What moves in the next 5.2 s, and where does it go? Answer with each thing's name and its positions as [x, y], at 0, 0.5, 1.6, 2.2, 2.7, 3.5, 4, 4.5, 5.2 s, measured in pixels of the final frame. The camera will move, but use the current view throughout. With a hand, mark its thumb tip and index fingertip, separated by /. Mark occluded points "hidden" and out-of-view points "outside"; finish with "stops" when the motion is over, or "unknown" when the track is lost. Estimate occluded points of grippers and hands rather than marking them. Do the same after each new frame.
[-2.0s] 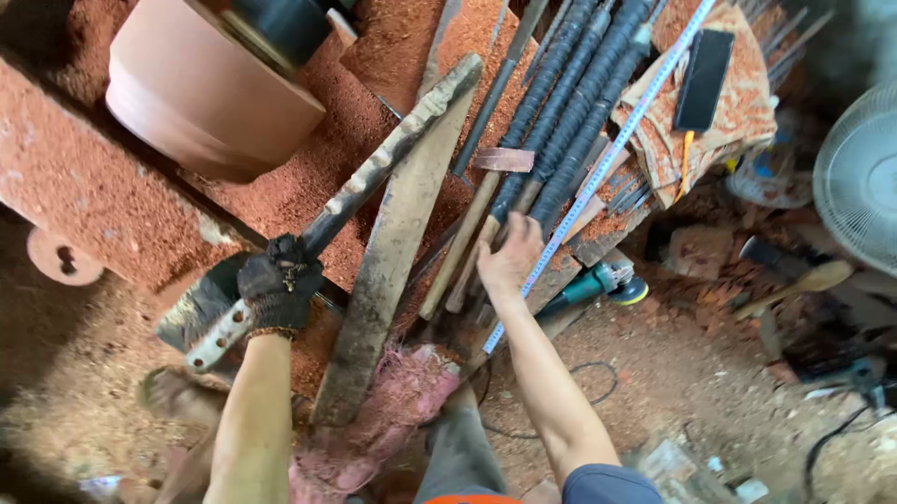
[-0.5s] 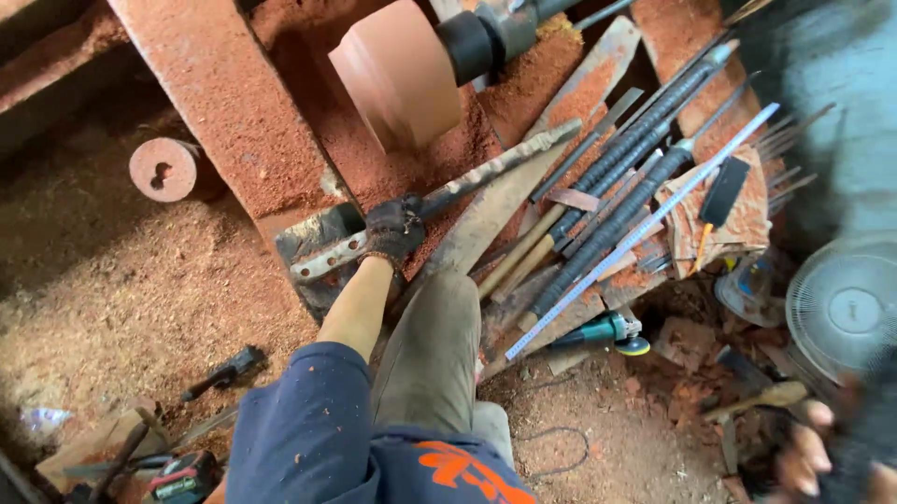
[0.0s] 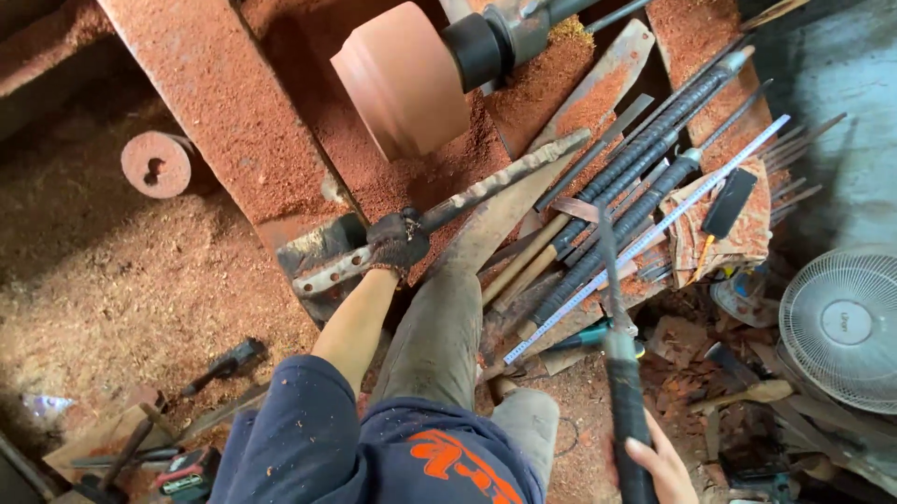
long turning chisel with black-wrapped handle: [622, 367] [581, 262] [555, 211] [544, 215] [542, 217] [545, 214] [545, 219] [554, 213] [547, 221]
notched metal tool rest bar with holes: [443, 211] [459, 210] [447, 185] stops
left hand: [419, 230]/[416, 227] [442, 227]/[440, 221] [482, 177]/[476, 173] [482, 144]/[474, 141] [482, 149]/[475, 141] [485, 158]/[488, 142] stops
right hand: [630, 443]/[619, 408] [613, 317]/[606, 272] [601, 255]/[569, 200] [580, 264]/[559, 207] [577, 266]/[559, 209] [581, 262]/[561, 207] [578, 269]/[561, 213] [600, 257]/[570, 204] [586, 270]/[564, 215]

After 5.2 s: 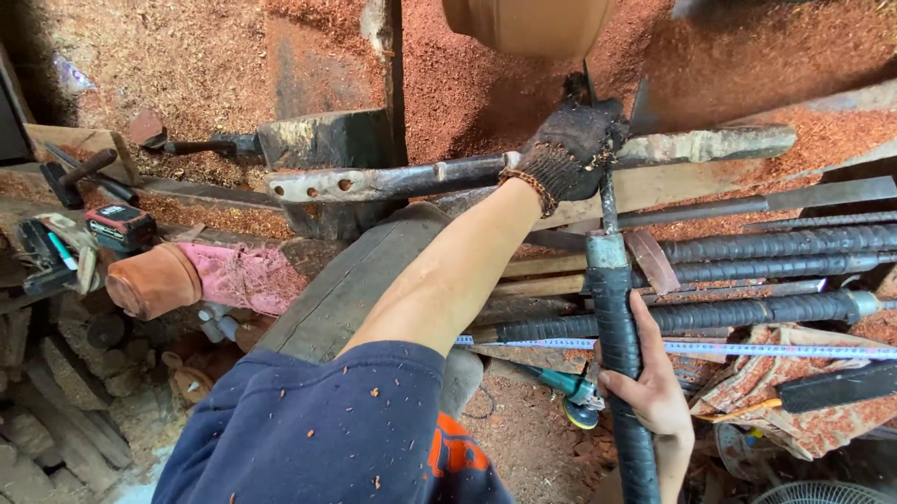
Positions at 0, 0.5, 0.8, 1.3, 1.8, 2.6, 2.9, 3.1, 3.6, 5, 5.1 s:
long turning chisel with black-wrapped handle: [608, 279] [602, 283] [605, 280] [597, 279] [600, 276] [627, 268] [621, 272] stops
left hand: [606, 148]/[610, 125] [605, 153]/[613, 133] [589, 150]/[593, 135] [588, 152]/[604, 128] [595, 153]/[609, 132] [587, 159]/[603, 139] [593, 159]/[608, 142] [602, 154]/[614, 137] [617, 148]/[632, 129] [610, 162]/[631, 135] [610, 160]/[631, 134]
right hand: [600, 380]/[632, 294] [592, 383]/[630, 299] [603, 384]/[630, 295] [584, 377]/[618, 296] [592, 371]/[626, 291] [638, 374]/[654, 284] [623, 377]/[648, 290] [612, 375]/[641, 289] stops

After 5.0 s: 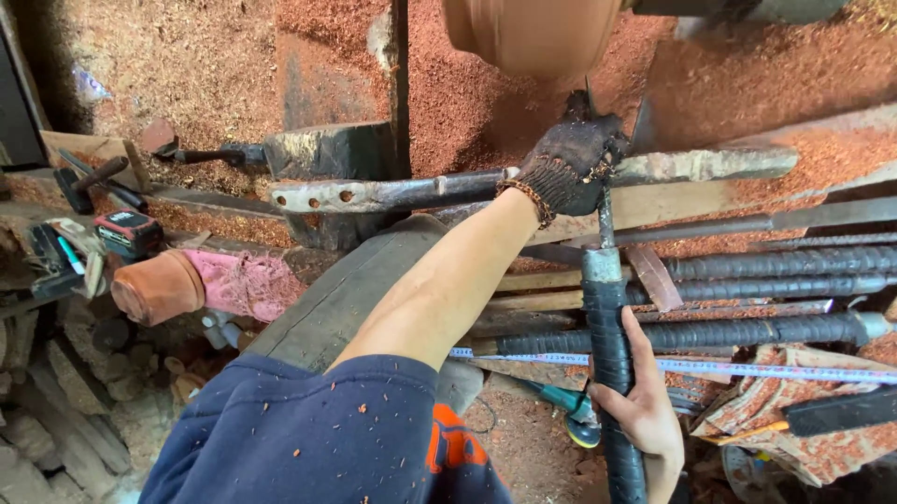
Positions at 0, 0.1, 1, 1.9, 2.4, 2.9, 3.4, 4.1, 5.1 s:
long turning chisel with black-wrapped handle: [603, 293] [600, 292] [607, 286] [603, 295] [594, 299] [587, 292] [567, 295] [597, 295] [549, 297]
left hand: [592, 180]/[612, 154] [592, 178]/[613, 153] [579, 171]/[593, 153] [582, 181]/[596, 151] [599, 168]/[607, 153] [589, 171]/[597, 156] [577, 169]/[579, 157] [579, 167]/[577, 151] [567, 165]/[569, 153]
right hand: [591, 391]/[624, 311] [587, 391]/[622, 311] [612, 386]/[633, 301] [597, 396]/[625, 311] [576, 396]/[615, 318] [576, 394]/[615, 305] [547, 396]/[592, 312] [597, 400]/[624, 306] [521, 392]/[570, 318]

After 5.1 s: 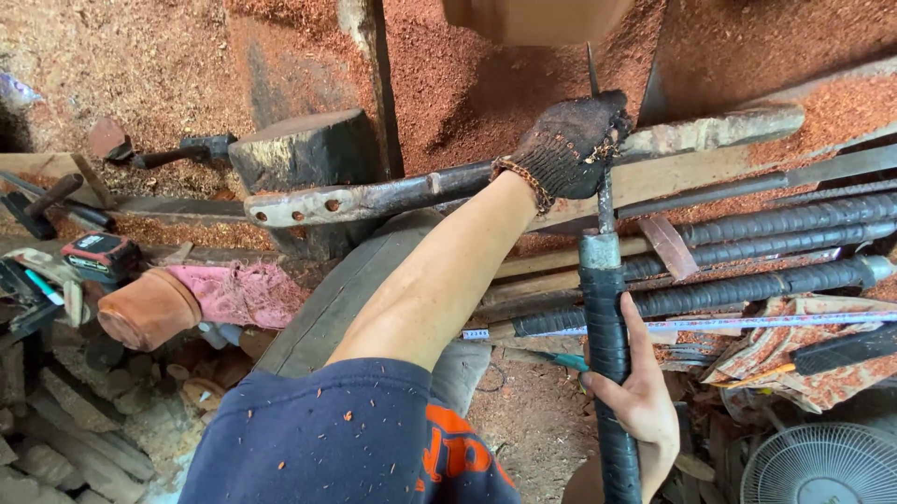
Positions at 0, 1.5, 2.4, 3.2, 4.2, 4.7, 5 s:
long turning chisel with black-wrapped handle: [601, 280] [657, 269] [608, 276] [659, 263] [616, 284] [639, 304] [724, 303]
left hand: [614, 140]/[615, 125] [620, 164]/[626, 133] [619, 150]/[623, 131] [617, 158]/[618, 133] [618, 158]/[628, 128] [639, 148]/[640, 121] [688, 150]/[713, 114]
right hand: [586, 381]/[625, 299] [670, 375]/[685, 279] [590, 376]/[628, 297] [678, 364]/[687, 272] [603, 387]/[637, 307] [641, 406]/[680, 323] [732, 414]/[756, 338]

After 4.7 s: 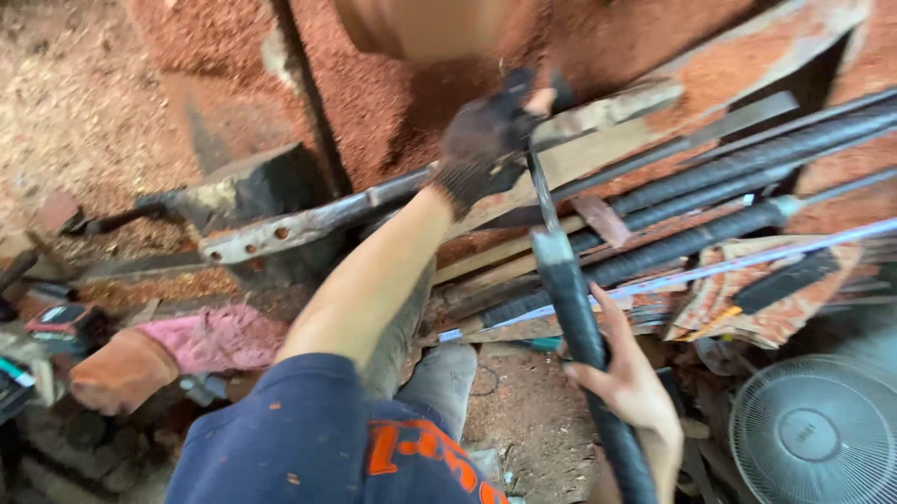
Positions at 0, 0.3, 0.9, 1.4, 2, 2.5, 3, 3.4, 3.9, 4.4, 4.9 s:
long turning chisel with black-wrapped handle: [559, 276] [638, 263] [658, 197] [647, 195] [629, 203] [627, 206] [635, 200] [636, 201] [634, 203] [627, 201] [631, 195]
left hand: [530, 131]/[527, 106] [572, 125]/[585, 88] [570, 106]/[564, 78] [567, 103]/[568, 76] [568, 92]/[563, 70] [561, 94]/[560, 84] [568, 98]/[560, 76] [560, 86]/[550, 86] [558, 101]/[550, 82] [555, 94]/[550, 83] [549, 105]/[547, 81]
right hand: [573, 373]/[599, 288] [659, 366]/[673, 291] [710, 286]/[687, 197] [692, 284]/[673, 202] [669, 295]/[658, 216] [658, 295]/[651, 216] [682, 284]/[664, 209] [677, 287]/[661, 212] [669, 291]/[659, 216] [666, 285]/[652, 213] [683, 277]/[660, 205]

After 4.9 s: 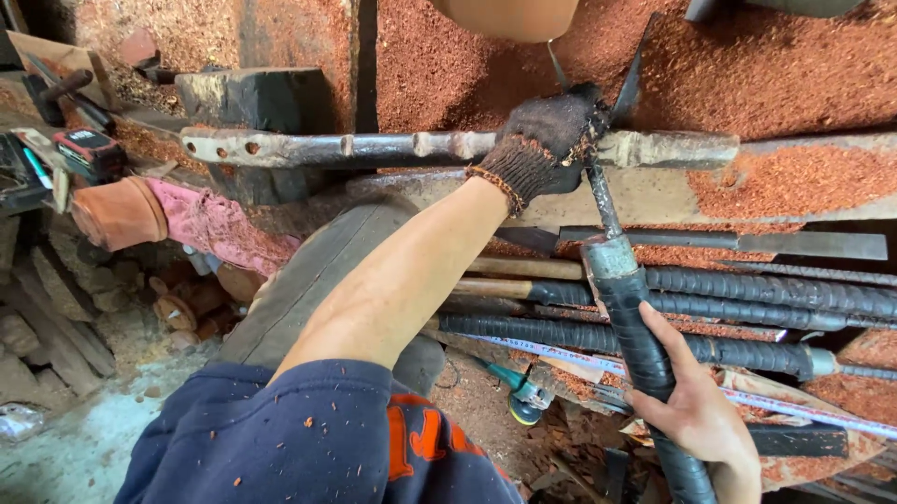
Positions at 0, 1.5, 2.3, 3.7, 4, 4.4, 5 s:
long turning chisel with black-wrapped handle: [618, 286] [592, 285] [561, 294] [569, 289] stops
left hand: [571, 153]/[581, 126] [571, 143]/[576, 119] [571, 149]/[576, 125] [567, 155]/[590, 118] [570, 154]/[593, 115] [593, 139]/[601, 110] [593, 136]/[600, 111]
right hand: [627, 396]/[643, 311] [584, 384]/[611, 309] [535, 395]/[573, 316] [544, 387]/[581, 315] stops

